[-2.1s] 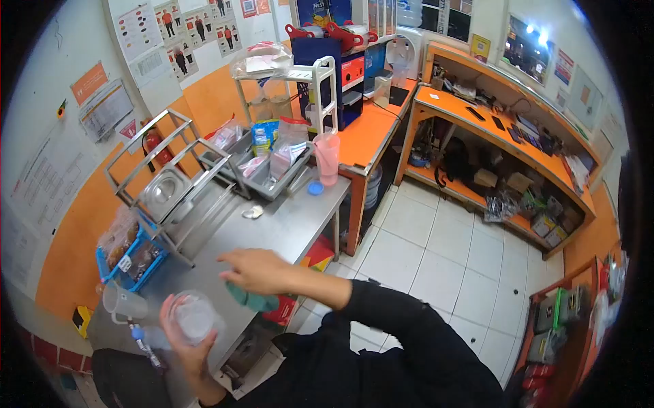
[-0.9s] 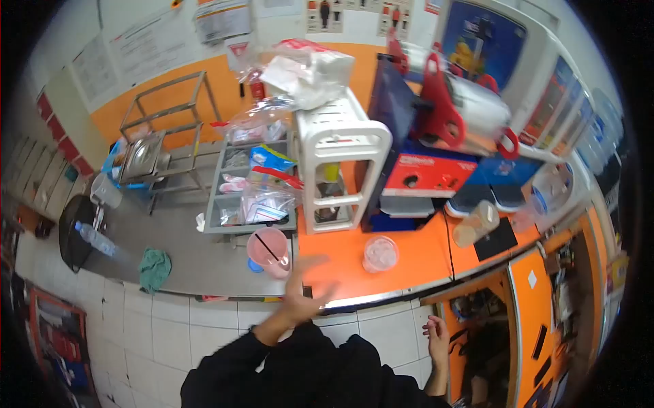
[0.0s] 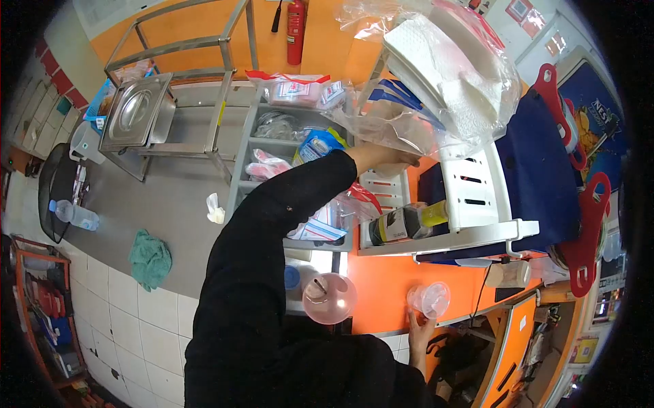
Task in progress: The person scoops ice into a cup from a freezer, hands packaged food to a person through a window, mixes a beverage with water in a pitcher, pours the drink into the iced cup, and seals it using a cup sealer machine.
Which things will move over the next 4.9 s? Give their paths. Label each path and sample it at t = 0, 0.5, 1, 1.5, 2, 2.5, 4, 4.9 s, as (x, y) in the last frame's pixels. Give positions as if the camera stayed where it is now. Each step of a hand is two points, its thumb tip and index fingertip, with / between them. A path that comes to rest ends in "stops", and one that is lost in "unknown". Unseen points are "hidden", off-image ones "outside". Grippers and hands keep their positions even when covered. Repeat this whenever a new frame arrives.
clear plastic cup with ice: (429, 300) (427, 298) (416, 292) stops
clear jar of pale powder: (393, 163) (408, 180) (316, 156) (458, 394) (446, 393) (444, 384) (454, 375) (453, 378)
round jar lid with yellow label: hidden hidden (263, 147) (467, 395) (461, 393) (464, 373) (472, 366) (468, 367)
left hand: (365, 170)/(381, 166) (426, 154)/(423, 136) (278, 142)/(266, 117) outside/(476, 368) (440, 404)/(453, 387) (450, 392)/(457, 376) (465, 380)/(464, 369) (469, 386)/(467, 373)
right hand: (410, 312)/(425, 306) (405, 312)/(418, 303) (422, 323)/(434, 311) outside/(488, 379) (452, 403)/(467, 387) (462, 384)/(471, 365) (473, 372)/(477, 359) (470, 373)/(471, 361)

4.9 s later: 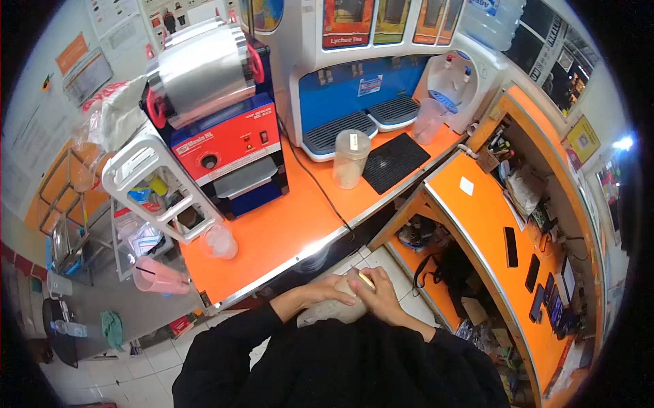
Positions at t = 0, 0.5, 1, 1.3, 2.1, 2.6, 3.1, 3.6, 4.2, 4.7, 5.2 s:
clear jar of pale powder: (333, 303) (311, 300) (285, 246) (273, 267) (329, 184) (434, 129) (432, 88) (441, 86) (447, 87) (444, 87) (423, 85)
round jar lid with yellow label: (363, 280) (337, 293) (308, 231) (293, 257) (369, 182) (410, 138) hidden hidden hidden hidden hidden
long twisted metal bar spoon: hidden hidden hidden hidden hidden (456, 103) (449, 108) (503, 101) (478, 96) (461, 97) (473, 104)
left hand: (356, 303)/(366, 288) (323, 297)/(358, 268) (288, 267)/(314, 223) (262, 279)/(310, 248) (341, 215)/(316, 154) (438, 149)/(426, 102) (440, 106)/(445, 78) (443, 101)/(445, 74) (446, 102)/(456, 81) (448, 102)/(455, 81) (427, 100)/(433, 74)
right hand: (351, 287)/(363, 271) (360, 316)/(303, 287) (317, 255)/(294, 208) (323, 260)/(276, 263) (308, 243)/(290, 227) (449, 144)/(446, 150) (449, 108)/(448, 109) (517, 107)/(515, 107) (478, 97)/(476, 99) (466, 96)/(463, 99) (483, 107)/(482, 109)

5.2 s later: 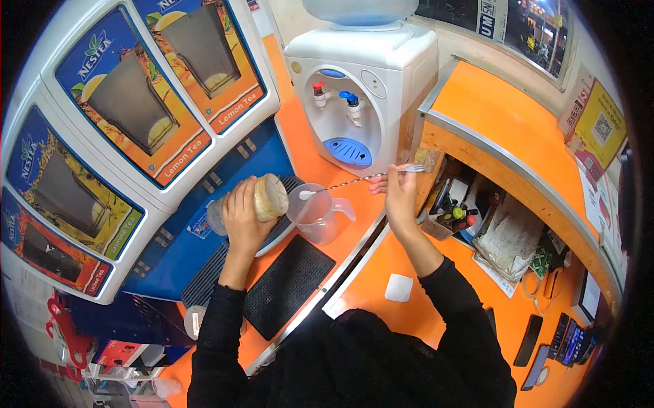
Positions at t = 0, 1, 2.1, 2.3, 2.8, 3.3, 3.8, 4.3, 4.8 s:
clear jar of pale powder: (248, 206) (275, 196) (272, 200) (294, 192) (277, 193) (252, 212) (261, 203) (270, 201) (246, 209)
long twisted metal bar spoon: (360, 181) (328, 171) (348, 182) (336, 167) (341, 170) (355, 181) (334, 178) (327, 171) (329, 176)
left hand: (273, 216)/(255, 178) (306, 206)/(296, 171) (288, 203)/(269, 174) (312, 203)/(296, 166) (304, 201)/(289, 166) (274, 220)/(257, 185) (291, 212)/(276, 174) (305, 211)/(292, 174) (274, 217)/(251, 180)
right hand: (388, 168)/(388, 170) (331, 162)/(331, 166) (351, 187)/(358, 178) (340, 156)/(341, 160) (352, 158)/(348, 164) (380, 166)/(382, 171) (353, 167)/(356, 170) (325, 165)/(325, 168) (364, 154)/(360, 161)

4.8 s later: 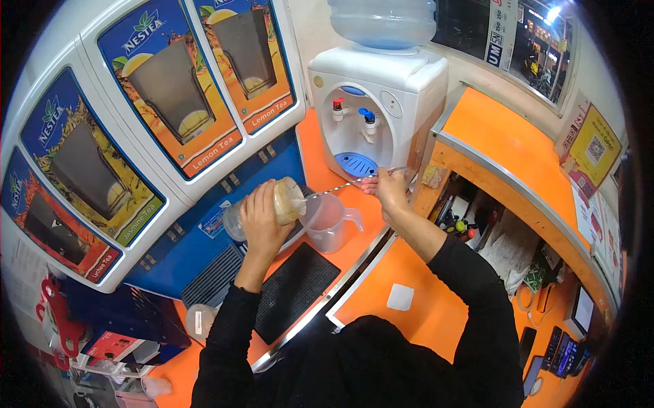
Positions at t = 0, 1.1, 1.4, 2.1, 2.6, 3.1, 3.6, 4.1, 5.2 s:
clear jar of pale powder: (265, 210) (284, 220) (268, 229) (250, 276) (290, 316) hidden hidden hidden hidden
long twisted metal bar spoon: (345, 186) (341, 182) (341, 180) (327, 212) hidden hidden hidden hidden hidden
left hand: (290, 220)/(274, 182) (317, 220)/(310, 182) (307, 220)/(286, 184) (293, 281)/(249, 263) (293, 276)/(254, 273) (396, 331)/(376, 310) outside unknown
right hand: (378, 167)/(374, 174) (338, 175)/(339, 180) (362, 165)/(358, 169) (325, 204)/(334, 197) (378, 302)/(386, 291) outside outside outside unknown

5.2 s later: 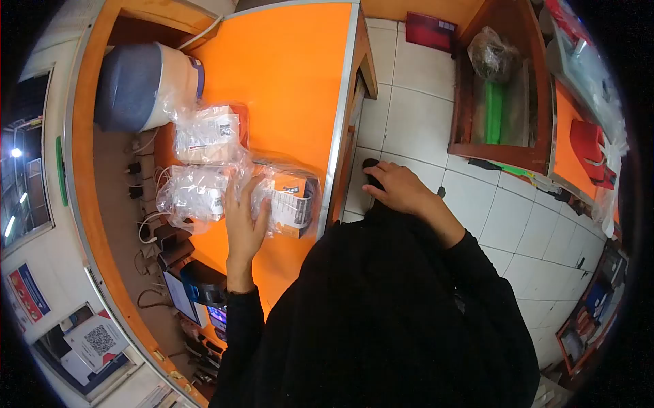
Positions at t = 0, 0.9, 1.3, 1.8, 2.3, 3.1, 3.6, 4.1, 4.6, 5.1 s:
orange and navy food box in clear bag: (283, 200) (283, 200) (283, 200) (283, 200) (283, 200) (201, 256) (216, 355) (206, 388) (174, 395) (138, 368)
left hand: (268, 200)/(260, 176) (246, 250)/(212, 242) (230, 314)/(216, 319) (189, 363)/(182, 365) (166, 389)/(160, 391) (222, 356)/(194, 327) outside/(209, 396) outside/(206, 407) outside/(193, 404) (228, 399)/(227, 389)
right hand: (367, 188)/(370, 172) (283, 157)/(292, 157) (174, 176)/(179, 174) (166, 247)/(169, 240) (205, 250)/(180, 236) (136, 354)/(146, 345) (181, 403)/(181, 397) outside outside (115, 373)/(117, 369)

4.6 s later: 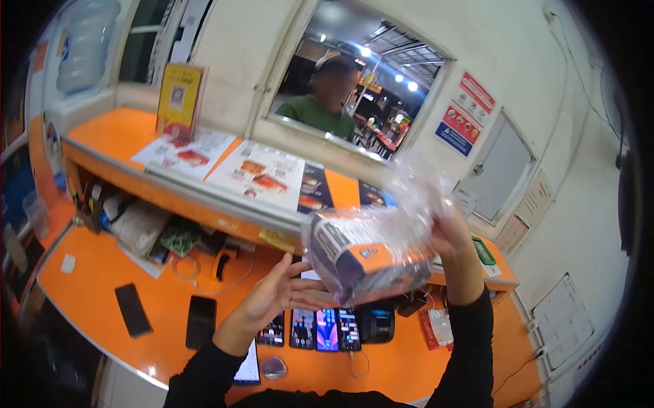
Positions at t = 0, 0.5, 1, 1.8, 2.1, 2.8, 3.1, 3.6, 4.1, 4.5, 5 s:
long twisted metal bar spoon: hidden hidden hidden hidden (36, 194) (36, 194) (36, 194) (51, 156) stops
clear plastic measuring pitcher: (37, 214) (37, 214) (37, 214) (37, 214) (37, 214) (37, 214) (37, 214) (50, 174) stops
orange and navy food box in clear bag: (366, 253) (342, 175) (348, 174) (359, 163) (359, 163) hidden hidden hidden hidden hidden hidden
left hand: (286, 254)/(323, 271) (222, 308)/(241, 311) (201, 330)/(221, 329) outside unknown
right hand: (424, 185)/(411, 191) (369, 133)/(363, 139) (370, 136)/(374, 155) (561, 368)/(592, 315) unknown

